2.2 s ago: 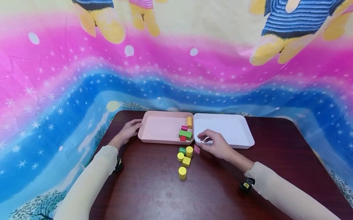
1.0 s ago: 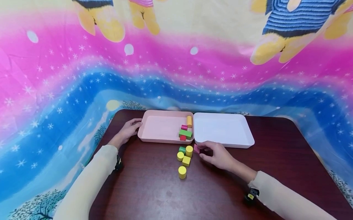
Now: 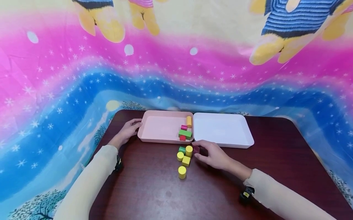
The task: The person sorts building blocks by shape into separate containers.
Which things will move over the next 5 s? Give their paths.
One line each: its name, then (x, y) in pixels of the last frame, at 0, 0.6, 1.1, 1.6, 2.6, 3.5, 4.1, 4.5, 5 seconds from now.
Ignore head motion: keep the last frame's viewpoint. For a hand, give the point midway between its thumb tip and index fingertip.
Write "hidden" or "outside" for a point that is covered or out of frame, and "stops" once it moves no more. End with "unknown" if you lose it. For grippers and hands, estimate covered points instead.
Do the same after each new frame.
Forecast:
pink wooden block: (196, 149) (196, 150) (198, 151) (198, 155) (198, 157) (198, 156) (199, 157) (201, 156) (200, 149)
right hand: (195, 150) (197, 152) (197, 154) (198, 156) (198, 157) (198, 157) (198, 158) (199, 157) (199, 149)

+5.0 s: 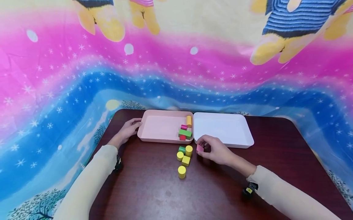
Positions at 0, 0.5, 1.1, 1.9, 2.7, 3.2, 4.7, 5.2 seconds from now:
pink wooden block: (200, 149) (199, 147) (197, 141) (190, 132) (191, 126) stops
right hand: (199, 149) (198, 147) (196, 141) (192, 134) (192, 126) stops

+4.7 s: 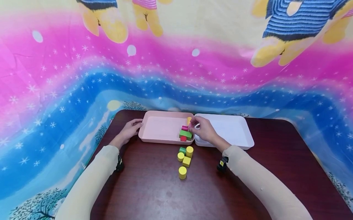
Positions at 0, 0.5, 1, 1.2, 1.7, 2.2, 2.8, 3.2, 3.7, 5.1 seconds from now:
right hand: (191, 127) (191, 127) (191, 127) (191, 128) (187, 133) (185, 139) (181, 145) (181, 147) stops

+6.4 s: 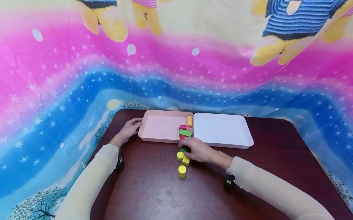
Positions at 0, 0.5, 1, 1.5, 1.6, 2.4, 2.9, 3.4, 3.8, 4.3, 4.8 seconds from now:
small dark green block: (183, 150) (185, 150) (185, 150) (186, 150) (187, 150) (187, 151) (187, 150) (187, 147) (187, 140) (187, 133) (187, 131)
right hand: (182, 152) (183, 152) (184, 153) (184, 153) (184, 153) (185, 152) (185, 152) (186, 148) (186, 141) (187, 133) (188, 131)

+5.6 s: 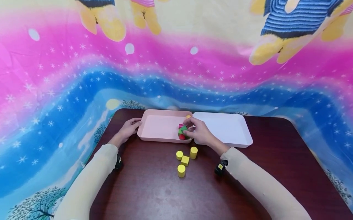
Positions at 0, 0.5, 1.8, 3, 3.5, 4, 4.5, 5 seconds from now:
small dark green block: (184, 129) (179, 130) (171, 136) stops
right hand: (185, 128) (180, 129) (181, 132) (200, 132) (208, 129) (221, 128) (237, 124) (245, 121)

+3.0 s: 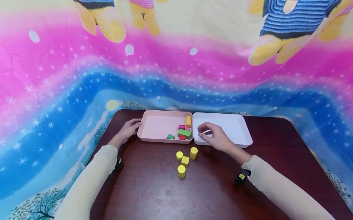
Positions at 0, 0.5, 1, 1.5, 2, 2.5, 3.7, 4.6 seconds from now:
left hand: (142, 121) (143, 121) (143, 121) (143, 121) (143, 121) (142, 121) (178, 123) (196, 143)
right hand: (200, 132) (208, 129) (221, 128) (236, 124) (245, 121) (249, 122) (250, 124) (250, 126)

